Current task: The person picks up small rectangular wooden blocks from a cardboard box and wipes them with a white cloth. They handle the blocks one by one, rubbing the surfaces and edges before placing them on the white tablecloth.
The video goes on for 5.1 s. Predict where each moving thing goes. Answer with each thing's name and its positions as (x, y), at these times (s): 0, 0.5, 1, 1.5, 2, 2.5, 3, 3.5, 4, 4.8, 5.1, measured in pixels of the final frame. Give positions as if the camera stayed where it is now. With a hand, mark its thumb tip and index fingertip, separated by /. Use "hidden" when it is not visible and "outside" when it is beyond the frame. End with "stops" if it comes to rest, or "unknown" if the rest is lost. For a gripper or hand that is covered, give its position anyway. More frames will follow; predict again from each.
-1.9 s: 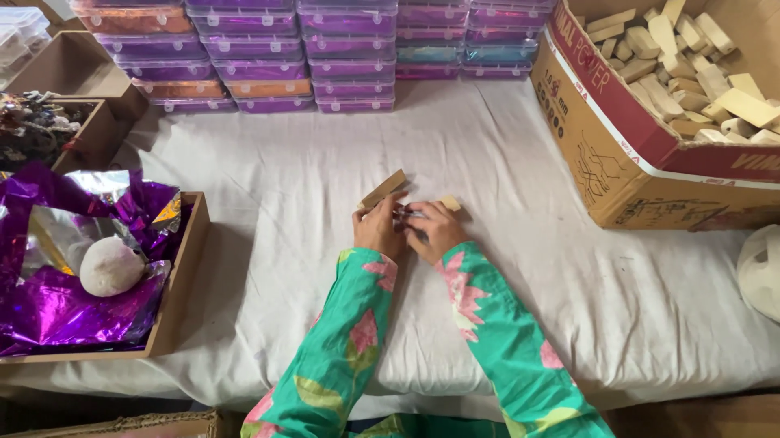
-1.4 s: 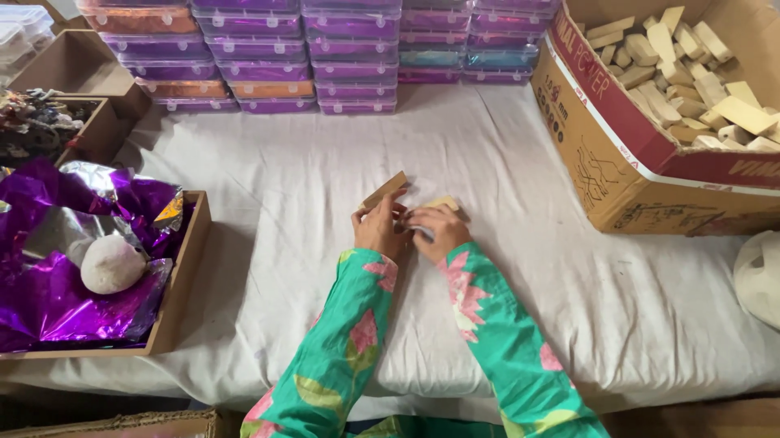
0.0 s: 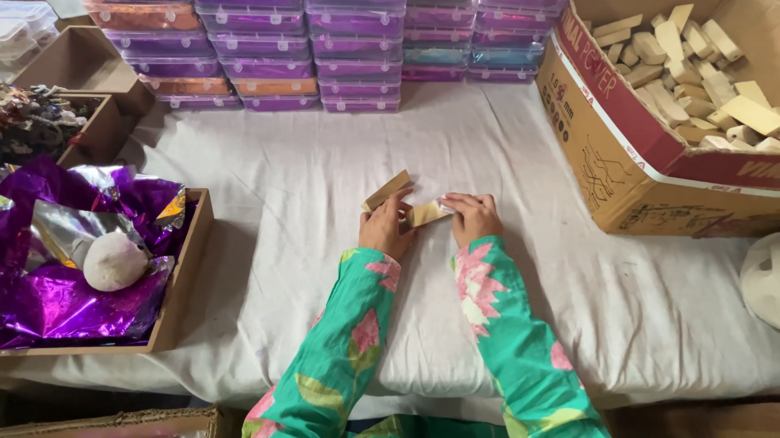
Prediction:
small white cloth: (445, 204) (443, 204) (443, 202) (448, 204) (437, 204) (430, 201) (425, 225) (426, 229) (434, 200) (437, 201) (423, 217)
left hand: (417, 233)/(411, 190) (418, 232)/(412, 190) (416, 231)/(410, 191) (417, 232)/(411, 192) (416, 231)/(411, 193) (419, 232)/(411, 192) (413, 233)/(411, 192) (412, 236)/(411, 193) (415, 211)/(407, 200) (419, 223)/(415, 202) (418, 226)/(411, 199)
right hand: (457, 215)/(442, 201) (454, 213)/(440, 200) (456, 212)/(442, 200) (457, 211)/(444, 201) (448, 216)/(433, 201) (446, 216)/(431, 201) (430, 228)/(418, 217) (429, 230)/(415, 220) (453, 207)/(440, 193) (449, 210)/(436, 196) (428, 222)/(415, 208)

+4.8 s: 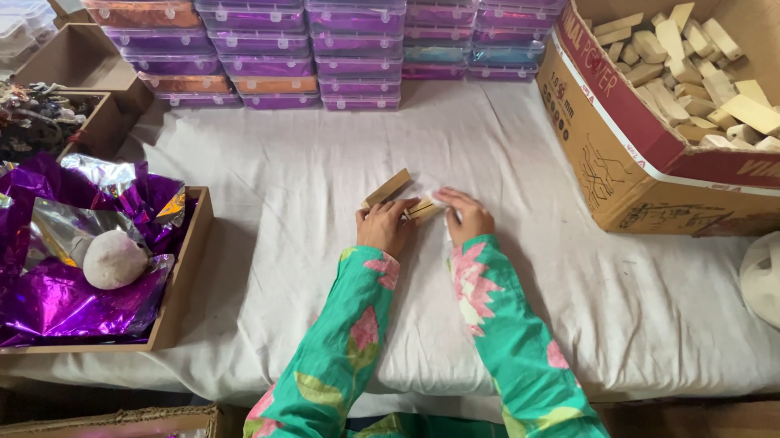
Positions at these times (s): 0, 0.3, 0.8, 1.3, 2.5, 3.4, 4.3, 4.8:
small white cloth: (436, 200) (423, 215) (423, 210) (428, 206) (422, 209) (423, 199) (423, 208) (432, 200)
left hand: (419, 221)/(414, 200) (417, 224)/(411, 197) (416, 225)/(413, 200) (413, 227)/(406, 185) (417, 228)/(405, 183) (416, 209)/(402, 192) (414, 220)/(403, 210) (407, 216)/(402, 200)
right hand: (449, 209)/(436, 194) (427, 220)/(414, 206) (429, 218)/(416, 206) (439, 217)/(427, 204) (431, 215)/(420, 206) (436, 216)/(421, 197) (430, 220)/(414, 201) (444, 217)/(425, 197)

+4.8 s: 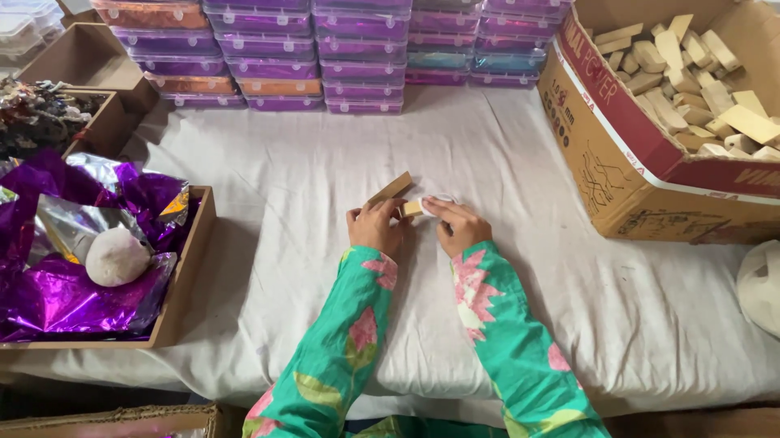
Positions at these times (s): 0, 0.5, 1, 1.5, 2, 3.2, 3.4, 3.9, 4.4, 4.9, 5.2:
pale rectangular wooden block: (418, 207) (425, 207) (425, 205) (425, 206) (426, 206) (429, 216) (440, 212) (438, 210) (435, 207) (435, 207) (425, 213)
small white cloth: (433, 203) (445, 200) (446, 200) (445, 199) (445, 198) (452, 205) (420, 220) (420, 221) (425, 216) (421, 221) (448, 206)
right hand: (445, 220)/(427, 200) (460, 211)/(444, 194) (461, 210)/(445, 193) (459, 211)/(443, 193) (458, 210)/(443, 192) (460, 212)/(447, 206) (434, 223)/(421, 217) (432, 224)/(419, 219) (439, 218)/(424, 212) (435, 226)/(418, 216) (462, 214)/(447, 199)

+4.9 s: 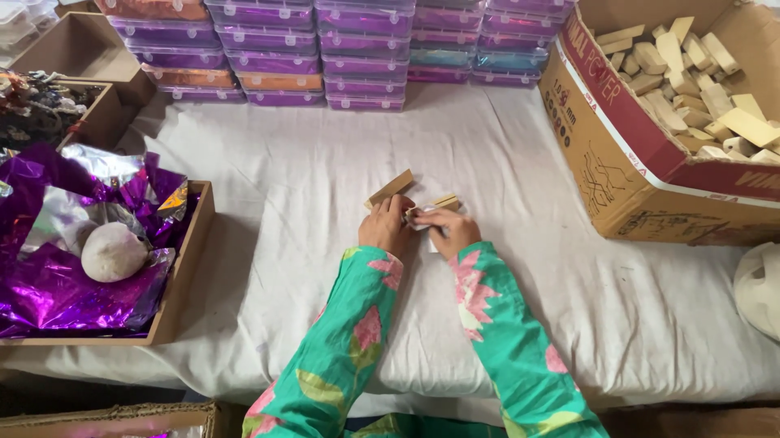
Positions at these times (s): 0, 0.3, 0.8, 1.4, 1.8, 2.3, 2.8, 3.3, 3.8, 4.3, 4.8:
pale rectangular wooden block: (436, 206) (426, 211) (427, 211) (426, 209) (426, 209) (424, 210) (427, 207) (430, 206) (425, 210) (416, 216) (423, 211)
small white cloth: (422, 219) (450, 204) (446, 200) (442, 199) (441, 198) (439, 199) (430, 201) stops
right hand: (436, 224)/(419, 214) (463, 212)/(448, 197) (460, 212)/(444, 197) (459, 210)/(444, 191) (453, 215)/(438, 196) (449, 215)/(432, 197) (440, 221)/(423, 206) (440, 224)/(423, 209) (438, 220)/(420, 202) (434, 226)/(415, 211) (439, 219)/(422, 202)

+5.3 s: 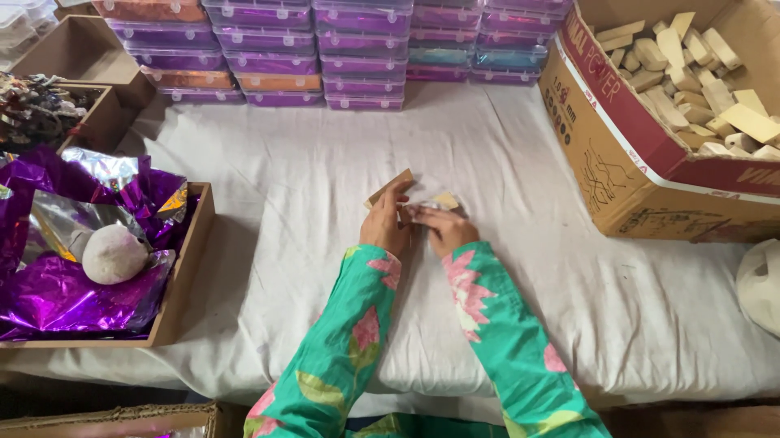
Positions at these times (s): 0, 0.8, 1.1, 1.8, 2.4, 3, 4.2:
small white cloth: (422, 208) (442, 197) (425, 205) (439, 196) (448, 192) (432, 201) (516, 179)
right hand: (434, 228)/(417, 213) (451, 216)/(433, 197) (435, 226)/(417, 211) (445, 217)/(426, 198) (453, 211)/(435, 192) (440, 221)/(430, 203) (479, 204)/(480, 182)

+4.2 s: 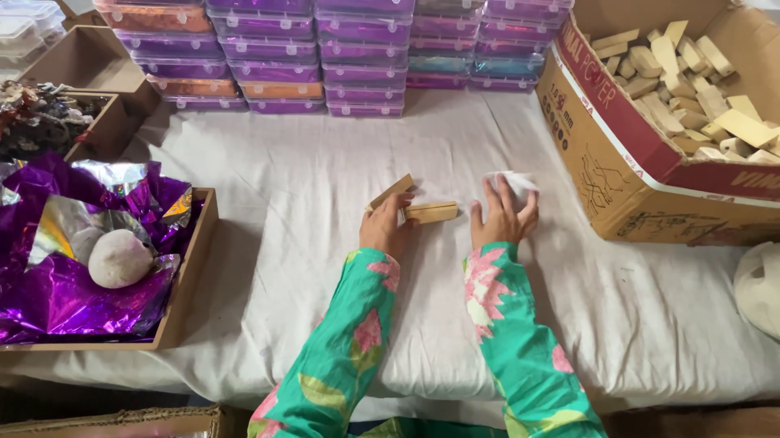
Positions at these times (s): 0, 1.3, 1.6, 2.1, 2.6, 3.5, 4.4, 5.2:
pale rectangular wooden block: (431, 212) (460, 199) (449, 201) (447, 203) (445, 205) (422, 204) stops
pale rectangular wooden block: (391, 191) (386, 191) (436, 200) (434, 202) (431, 203) (425, 212) stops
small white cloth: (516, 184) (531, 208) stops
left hand: (416, 223)/(409, 198) (383, 206)/(371, 189) (429, 223)/(422, 198) (438, 231)/(425, 199) (438, 230)/(424, 199) (408, 226)/(384, 191) (400, 222)/(389, 188) (399, 217)/(389, 190)
right hand: (479, 208)/(481, 186) (455, 204)/(460, 198) (457, 201)/(455, 195) (443, 207)/(440, 197) (440, 208)/(438, 199) (455, 200)/(464, 182) (444, 221)/(449, 195) (446, 222)/(450, 194)

